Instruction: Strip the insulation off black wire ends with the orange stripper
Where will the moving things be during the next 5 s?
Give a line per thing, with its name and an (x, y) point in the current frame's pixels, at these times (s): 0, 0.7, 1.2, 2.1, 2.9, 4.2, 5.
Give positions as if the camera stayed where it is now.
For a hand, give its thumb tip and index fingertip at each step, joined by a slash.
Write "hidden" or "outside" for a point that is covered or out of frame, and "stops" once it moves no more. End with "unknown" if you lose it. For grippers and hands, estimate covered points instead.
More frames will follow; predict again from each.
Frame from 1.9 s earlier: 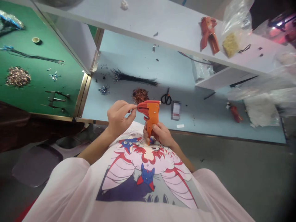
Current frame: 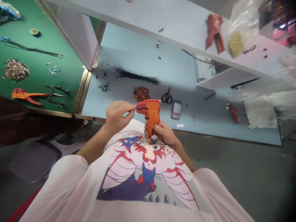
short black wire: (135, 109) (134, 109) (133, 108) (133, 108) (131, 107) (131, 108) (127, 102)
left hand: (133, 109)/(136, 110) (133, 109)/(134, 112) (131, 110)/(133, 111) (130, 110)/(132, 111) (130, 109)/(132, 110) (129, 109)/(129, 111) (126, 104)/(125, 106)
right hand: (154, 126)/(147, 128) (155, 126)/(147, 129) (151, 123)/(147, 129) (153, 127)/(144, 128) (149, 125)/(145, 128) (149, 123)/(144, 128) (152, 118)/(144, 118)

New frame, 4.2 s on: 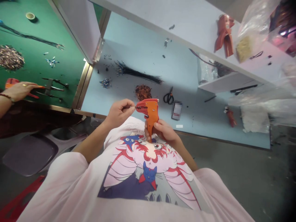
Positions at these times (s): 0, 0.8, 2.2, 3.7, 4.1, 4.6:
orange wire stripper: (152, 112) (155, 108) (155, 107) (156, 110) stops
short black wire: (136, 107) (132, 101) (140, 103) (140, 104) (137, 103) (134, 102)
left hand: (134, 108)/(133, 110) (130, 102)/(130, 105) (137, 104)/(139, 104) (138, 105)/(140, 105) (136, 105)/(137, 105) (132, 102)/(133, 104)
right hand: (154, 124)/(148, 128) (156, 118)/(147, 117) (158, 123)/(146, 117) (157, 123)/(150, 122) (156, 121)/(152, 122) (156, 121)/(149, 117)

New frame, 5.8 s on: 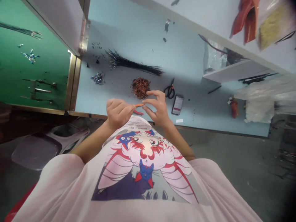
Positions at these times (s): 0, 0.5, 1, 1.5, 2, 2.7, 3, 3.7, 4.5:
orange wire stripper: (138, 111) (138, 111) (138, 111) (131, 114) (161, 161) (139, 134) (137, 118) (142, 103) (158, 125)
short black wire: (136, 106) (118, 103) (116, 93) (123, 97) (136, 110) (142, 111) (142, 110) (140, 102) (124, 99)
left hand: (134, 109)/(133, 109) (118, 104)/(116, 105) (116, 95)/(116, 99) (125, 102)/(124, 101) (134, 111)/(135, 109) (138, 114)/(144, 112) (138, 112)/(144, 111) (140, 104)/(142, 102) (124, 100)/(124, 99)
right hand: (144, 107)/(143, 103) (160, 97)/(159, 97) (140, 97)/(141, 97) (136, 113)/(137, 108) (156, 115)/(145, 117) (158, 112)/(143, 120) (157, 110)/(145, 120) (154, 102)/(147, 109) (153, 117)/(148, 113)

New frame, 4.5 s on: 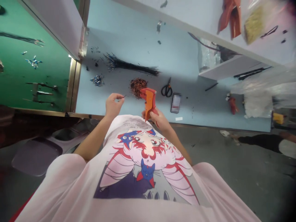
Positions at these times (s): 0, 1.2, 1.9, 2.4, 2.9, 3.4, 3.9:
orange wire stripper: (149, 102) (145, 115) (149, 114) (146, 101) (143, 110) (136, 107) (138, 113)
short black wire: (123, 97) (132, 101) (133, 104) (110, 99) (124, 96) (106, 102) hidden
left hand: (123, 99)/(123, 98) (127, 104)/(131, 102) (129, 106)/(132, 105) (111, 101)/(112, 102) (125, 93)/(124, 93) (109, 104)/(110, 104) unknown
right hand: (151, 112)/(147, 110) (151, 124)/(142, 120) (151, 122)/(148, 124) (144, 112)/(145, 109) (143, 116)/(143, 112) (138, 114)/(139, 109) (140, 119)/(141, 113)

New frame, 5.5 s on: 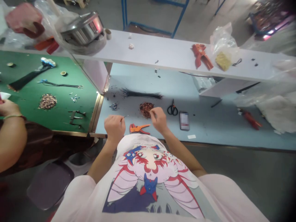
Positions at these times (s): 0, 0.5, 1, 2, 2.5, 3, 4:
orange wire stripper: (139, 129) (136, 128) (144, 120) (153, 123) (152, 124) (152, 124) (158, 118)
short black wire: (125, 117) (123, 119) (128, 115) (139, 119) (138, 120) (137, 121) (133, 118)
left hand: (125, 119)/(126, 120) (127, 118)/(125, 119) (129, 118)/(128, 117) (137, 121)/(138, 120) (136, 121)/(137, 121) (136, 121)/(137, 122) (132, 119)/(132, 120)
right hand: (150, 113)/(147, 114) (140, 134)/(141, 126) (148, 129)/(146, 126) (155, 133)/(148, 135) (153, 135)/(150, 137) (153, 135)/(150, 138) (155, 124)/(154, 125)

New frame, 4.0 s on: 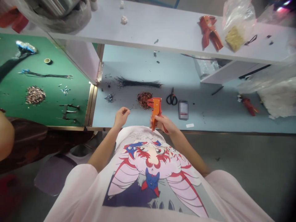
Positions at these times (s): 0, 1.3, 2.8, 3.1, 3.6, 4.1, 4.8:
orange wire stripper: (156, 110) (132, 120) (134, 120) (133, 120) (141, 112) (146, 112) (147, 113)
short black wire: (130, 110) (125, 108) (117, 108) (116, 108) (121, 108) (125, 109) (131, 109)
left hand: (129, 111)/(129, 113) (122, 112)/(124, 111) (116, 111)/(116, 112) (117, 110)/(116, 111) (121, 112)/(120, 112) (125, 111)/(127, 110) (129, 112)/(131, 110)
right hand: (154, 117)/(153, 117) (135, 119)/(136, 112) (141, 114)/(143, 110) (139, 126)/(138, 117) (146, 119)/(143, 116) (148, 125)/(142, 119) (152, 124)/(142, 124)

